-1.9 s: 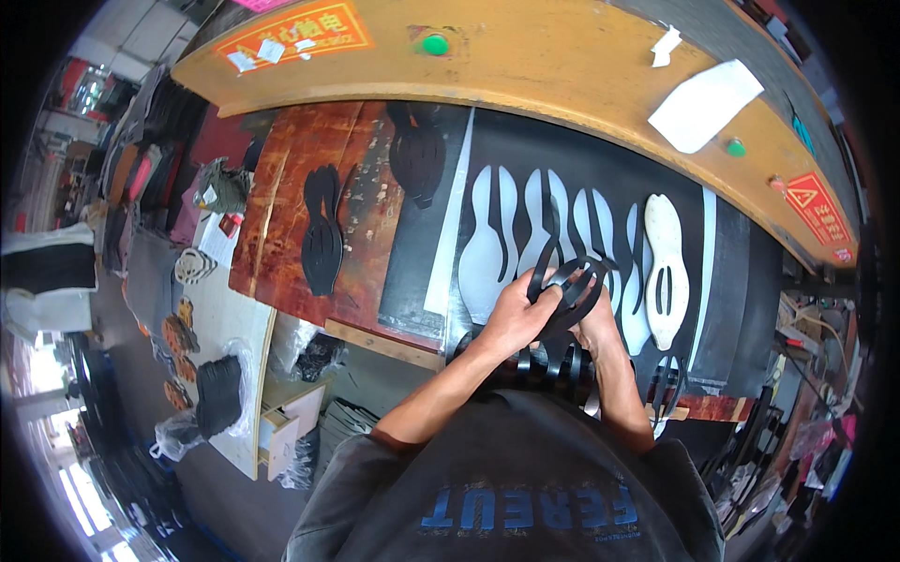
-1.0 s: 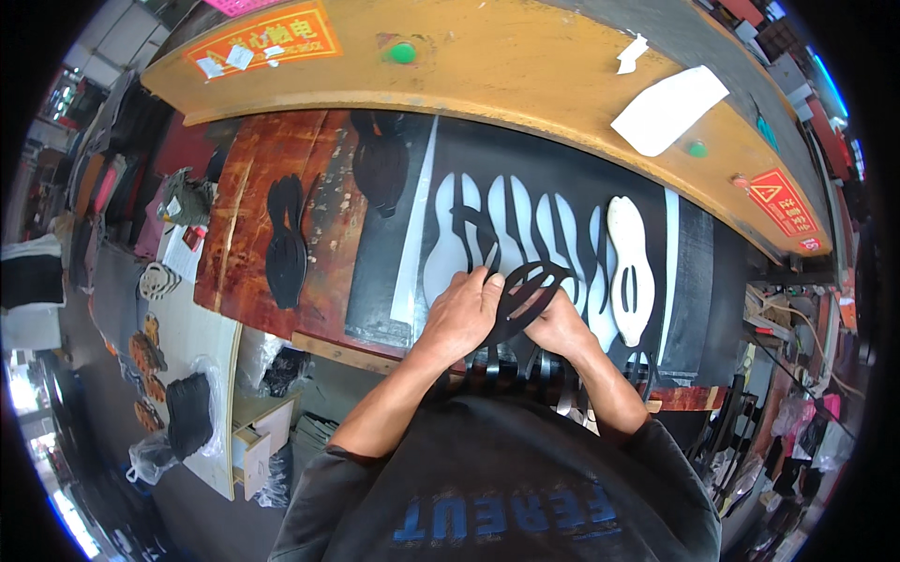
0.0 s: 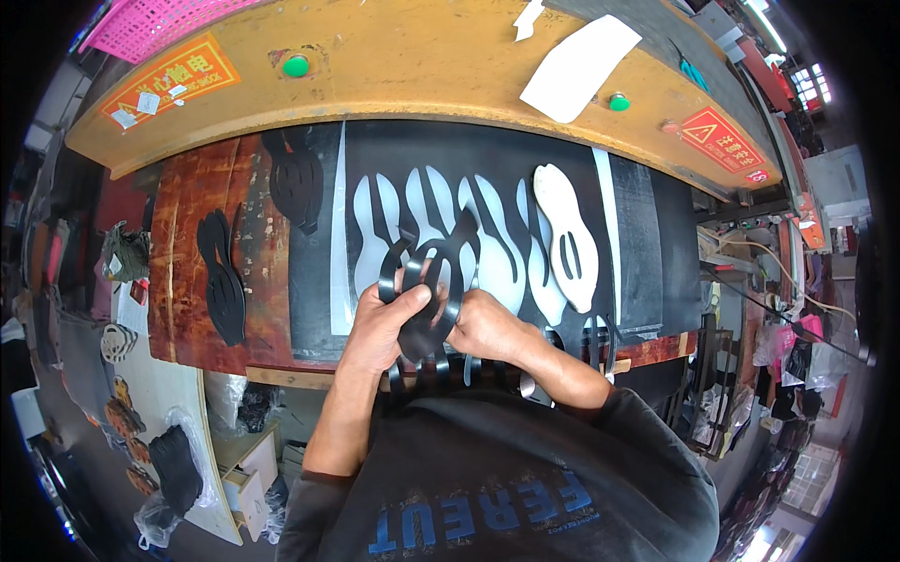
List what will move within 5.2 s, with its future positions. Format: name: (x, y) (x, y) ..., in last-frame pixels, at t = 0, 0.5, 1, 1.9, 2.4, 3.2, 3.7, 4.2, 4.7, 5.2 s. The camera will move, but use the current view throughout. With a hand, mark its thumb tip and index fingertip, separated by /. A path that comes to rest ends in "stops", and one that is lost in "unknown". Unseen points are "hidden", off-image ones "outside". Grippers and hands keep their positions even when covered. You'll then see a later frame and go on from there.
white sole-shaped cutting die: (565, 235) (565, 235) (565, 235) (565, 235) (565, 235) (568, 211) (564, 198) (701, 354) (663, 373) (710, 373)
black slotted forked cutout: (429, 285) (157, 193) (225, 241) stops
thin black scrap strips: hidden (496, 285) (532, 277) (589, 265) (573, 261) (546, 217) stops
left hand: (420, 285)/(426, 265) (173, 234)/(168, 212) (231, 298)/(219, 281) (241, 283)/(209, 271) (333, 184)/(295, 161) (525, 273)/(534, 257) (534, 285)/(537, 263) (535, 271)/(540, 249) (521, 261)/(526, 240) (515, 261)/(522, 239)
right hand: (435, 325)/(439, 325) (490, 297)/(515, 311) (557, 276)/(559, 296) (581, 275)/(584, 298) (564, 275)/(574, 299) (601, 227)/(611, 211) (582, 234)/(595, 201) (726, 357)/(717, 341) (699, 387)/(683, 366) (740, 394)/(723, 365)

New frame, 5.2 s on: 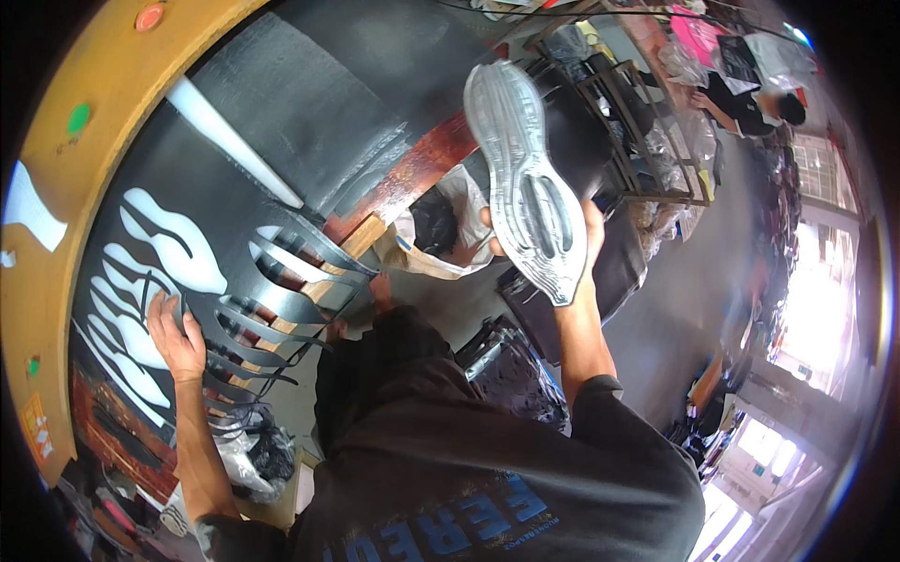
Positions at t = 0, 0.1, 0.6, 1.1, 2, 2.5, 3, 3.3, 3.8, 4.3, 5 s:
white sole-shaped cutting die: (526, 183) (525, 182) (490, 201) (538, 187) (418, 185) (200, 161) (207, 167) stops
red-brown wooden sliding press table: (183, 288) (183, 288) (183, 288) (183, 288) (183, 288) (183, 288) (183, 288) (182, 277) (170, 227) (173, 220) (168, 219)
left hand: (183, 315)/(172, 297) (183, 315)/(171, 297) (183, 315)/(172, 297) (187, 313)/(175, 295) (429, 323)/(433, 311) (196, 361)/(195, 348) (198, 379)/(202, 369) (190, 361)/(195, 351) (149, 277)/(142, 273) (134, 249)/(126, 249) (129, 259)/(123, 260)
right hand: (589, 201)/(520, 173) (581, 206)/(515, 177) (532, 203)/(474, 201) (592, 216)/(528, 183) (454, 195)/(434, 168) (217, 208)/(208, 174) (243, 231)/(246, 154) (276, 183)/(296, 127) (213, 137)/(217, 115) (162, 86)/(177, 44) (228, 102)/(234, 99)

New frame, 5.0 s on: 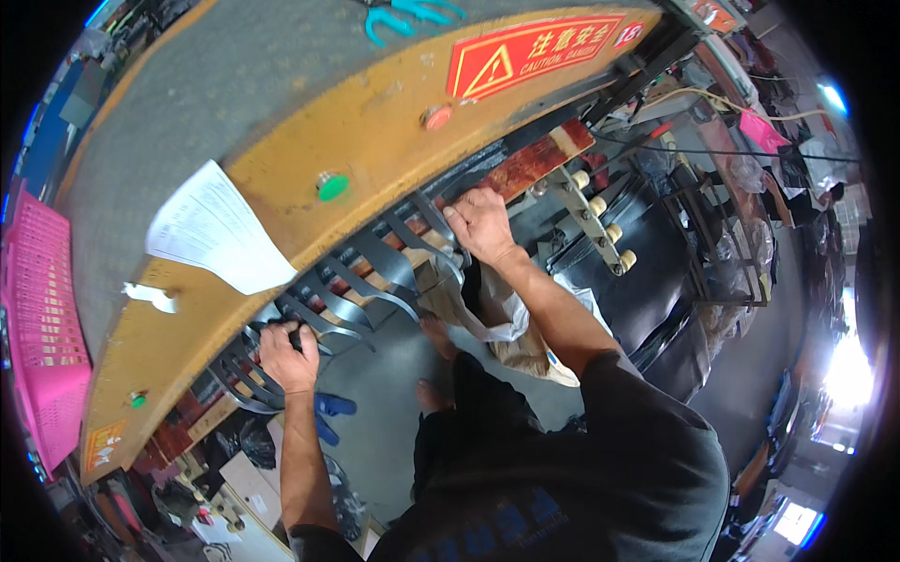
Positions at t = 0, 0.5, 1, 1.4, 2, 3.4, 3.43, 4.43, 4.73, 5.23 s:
white sole-shaped cutting die: (429, 274) (429, 274) (439, 270) (478, 294) (483, 283) (645, 343) (645, 342) (555, 261) stops
black slotted forked cutout: hidden hidden hidden (467, 305) (483, 304) (264, 438) (264, 438) (305, 450) (318, 462) (319, 472)
red-brown wooden sliding press table: (330, 292) (318, 327) (352, 383) stops
thin black scrap strips: (349, 374) (349, 374) (349, 374) (349, 374) (349, 374) (349, 374) (349, 374) (371, 393) (418, 422) hidden
left hand: (305, 329)/(294, 327) (344, 378)/(333, 369) (480, 370)/(479, 364) (532, 383)/(504, 376) (518, 348)/(498, 322) (305, 475)/(295, 477) (304, 475)/(296, 477) (330, 485)/(340, 496) (338, 494)/(345, 491) (336, 501)/(341, 497)
right hand: (448, 214)/(451, 212) (480, 254)/(484, 244) (456, 311)/(441, 262) (499, 288)/(473, 292) (518, 275)/(480, 276) (672, 356)/(644, 344) (674, 354)/(645, 342) (388, 379)/(375, 366) (437, 406)/(428, 395) (643, 367)/(657, 352)

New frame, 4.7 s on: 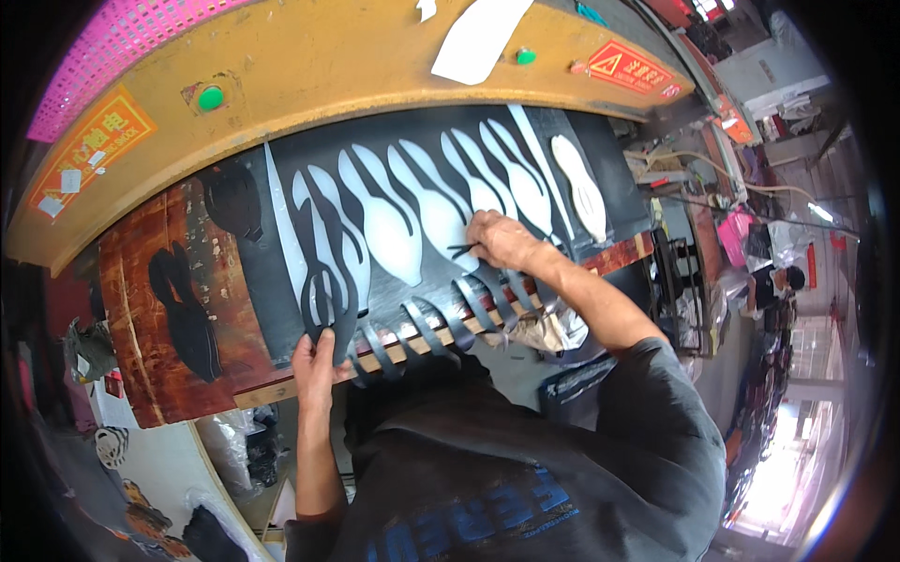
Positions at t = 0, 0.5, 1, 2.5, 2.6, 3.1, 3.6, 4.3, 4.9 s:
white sole-shaped cutting die: (581, 187) (581, 187) (581, 187) (581, 187) (581, 187) (581, 187) (581, 187) (542, 197) (334, 201)
black slotted forked cutout: (325, 278) (321, 290) (329, 311) (167, 312) stops
black sheet with cut-out holes: (415, 204) (415, 204) (415, 204) (420, 209) (420, 208) (420, 204) (440, 200) (423, 195) (423, 195)
left hand: (326, 330)/(331, 334) (321, 336)/(326, 337) (320, 329)/(330, 324) (342, 337)/(340, 343) (344, 338)/(351, 344) (314, 340)/(321, 349) (317, 348)/(322, 366) (294, 325)/(297, 324) unknown
right hand: (475, 251)/(469, 240) (632, 288)/(642, 282) (344, 296)/(337, 314) (565, 250)/(574, 247) (567, 250)/(564, 257) (563, 276)/(565, 289) (575, 245)/(579, 240) (533, 194)/(535, 150) (315, 197)/(322, 146)

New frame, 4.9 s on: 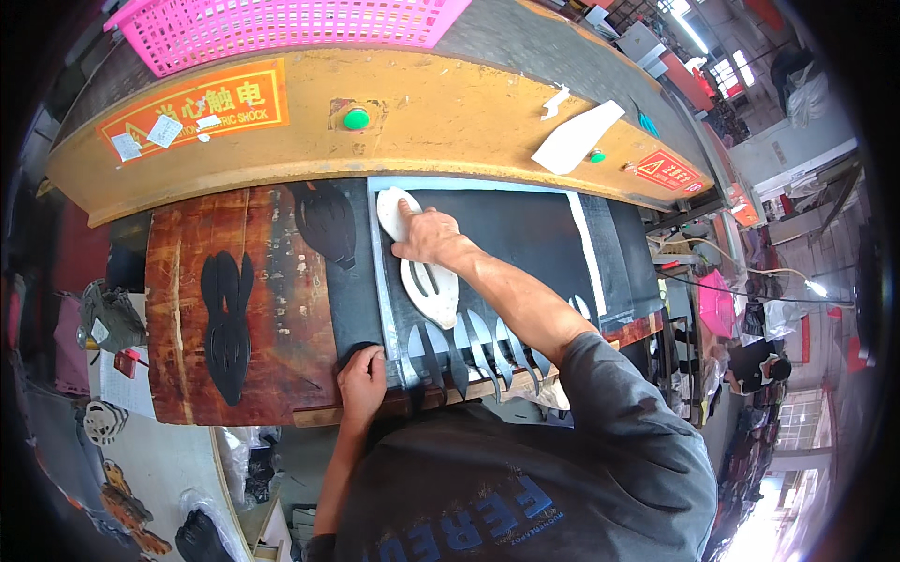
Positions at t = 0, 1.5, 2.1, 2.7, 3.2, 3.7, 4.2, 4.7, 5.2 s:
white sole-shaped cutting die: (418, 257) (419, 260) (418, 256) (418, 256) (418, 256) (418, 256) (411, 243) (469, 280) (472, 281)
black slotted forked cutout: hidden hidden hidden hidden hidden hidden hidden (469, 301) (235, 357)
red-brown wooden sliding press table: (415, 288) (415, 288) (403, 289) (418, 238) (397, 260) (412, 269) (419, 305) stops
right hand: (399, 249)/(409, 201) (393, 245)/(412, 203) (523, 286)/(522, 277) (572, 207)/(587, 201) (508, 244)/(509, 241) (513, 277)/(521, 282) (400, 292)/(405, 247) (480, 285)/(460, 258) (492, 280)/(458, 255)

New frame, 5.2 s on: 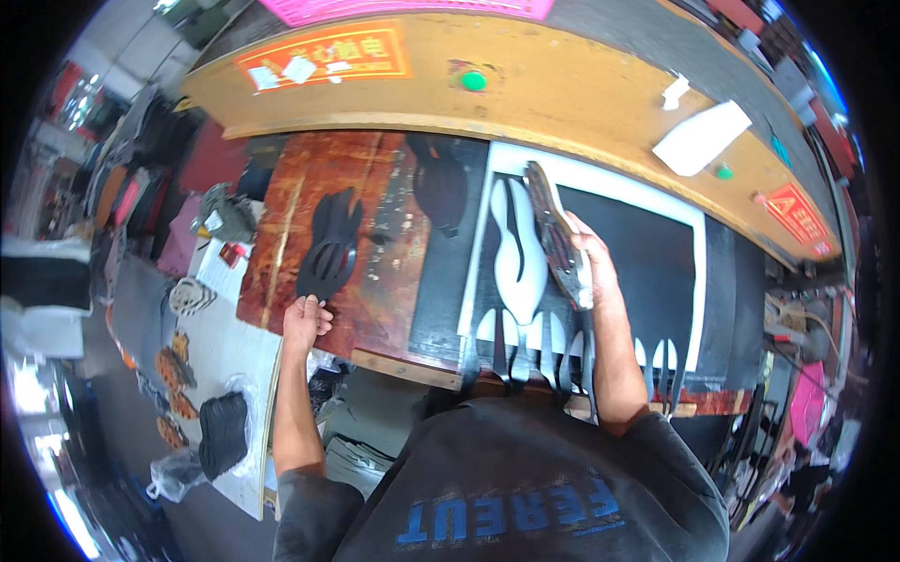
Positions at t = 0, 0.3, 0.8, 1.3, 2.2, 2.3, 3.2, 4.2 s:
white sole-shaped cutting die: (560, 235) (563, 233) (576, 235) (570, 249) (570, 250) (570, 250) (565, 252) (573, 255)
left hand: (312, 293)/(323, 304) (296, 304)/(311, 309) (339, 295)/(344, 314) (536, 304)/(534, 275) (529, 303)/(534, 266) (533, 304)/(539, 267) (542, 306)/(538, 267) (528, 326)/(532, 298)
right hand: (578, 237)/(557, 213) (570, 232)/(552, 212) (564, 281)/(570, 247) (557, 274)/(584, 234) (559, 250)/(576, 224) (579, 249)/(595, 232) (583, 266)/(586, 249) (586, 281)/(593, 269)

